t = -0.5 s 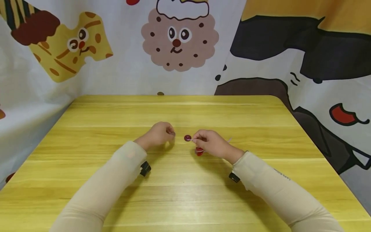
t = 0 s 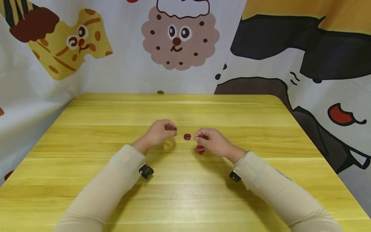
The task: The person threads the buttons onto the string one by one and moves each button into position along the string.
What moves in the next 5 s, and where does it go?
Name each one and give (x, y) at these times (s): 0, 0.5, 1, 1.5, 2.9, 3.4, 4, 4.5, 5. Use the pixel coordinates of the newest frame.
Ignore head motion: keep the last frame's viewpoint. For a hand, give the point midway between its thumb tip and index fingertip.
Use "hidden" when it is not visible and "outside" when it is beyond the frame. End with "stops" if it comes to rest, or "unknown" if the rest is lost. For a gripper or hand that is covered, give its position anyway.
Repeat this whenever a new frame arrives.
pale pink button: (176, 131) (181, 131) (181, 132) (183, 132) (187, 135) (188, 134) (189, 136) stops
left hand: (178, 131) (183, 130) (183, 132) (185, 134) (189, 136) (189, 136) (190, 137) stops

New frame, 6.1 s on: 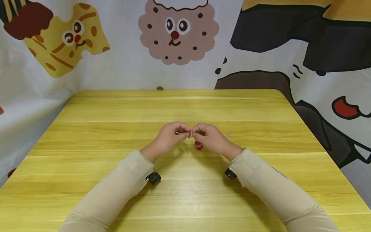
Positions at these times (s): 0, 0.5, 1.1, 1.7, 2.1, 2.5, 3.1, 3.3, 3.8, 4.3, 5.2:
pale pink button: (191, 133) (192, 133) (191, 134) (191, 136) (191, 139) (191, 139) (192, 141) (192, 141) (192, 140) (193, 141) (197, 146)

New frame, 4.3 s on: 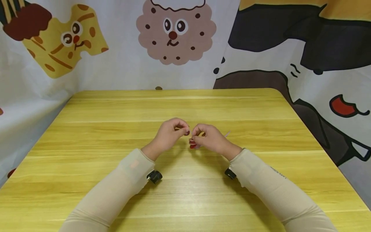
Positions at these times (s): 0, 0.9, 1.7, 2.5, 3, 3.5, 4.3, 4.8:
pink string with red buttons: (194, 145) (199, 145) (201, 143) (202, 144) (204, 144) stops
pale pink button: (192, 140) (195, 146) (196, 146) (197, 146) (199, 147) (200, 146) stops
right hand: (193, 138) (194, 136) (196, 133) (199, 132) (201, 131) stops

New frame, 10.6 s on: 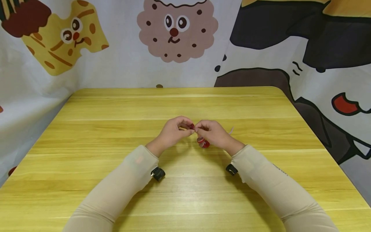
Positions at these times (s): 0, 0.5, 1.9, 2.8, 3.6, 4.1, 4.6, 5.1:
dark red button: (192, 127) (192, 128) (194, 129) (193, 129) (193, 129) (192, 129) (192, 135) (191, 135)

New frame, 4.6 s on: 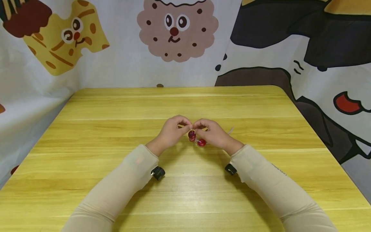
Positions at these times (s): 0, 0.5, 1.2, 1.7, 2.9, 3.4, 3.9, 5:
pink string with red buttons: (200, 142) (200, 142) (199, 142) (198, 142) (195, 141) (194, 141) (192, 140) (191, 132)
pale pink button: hidden hidden hidden hidden (190, 139) (188, 138) (186, 138) (184, 130)
dark red button: (192, 134) (191, 134) (192, 137) (191, 137) (188, 137) (186, 137) (183, 137) (181, 131)
left hand: (193, 126) (193, 126) (192, 125) (192, 125) (184, 125) (178, 124) (171, 126) (165, 124)
right hand: (194, 129) (192, 132) (193, 135) (195, 136) (217, 137) (220, 138) (220, 140) (224, 130)

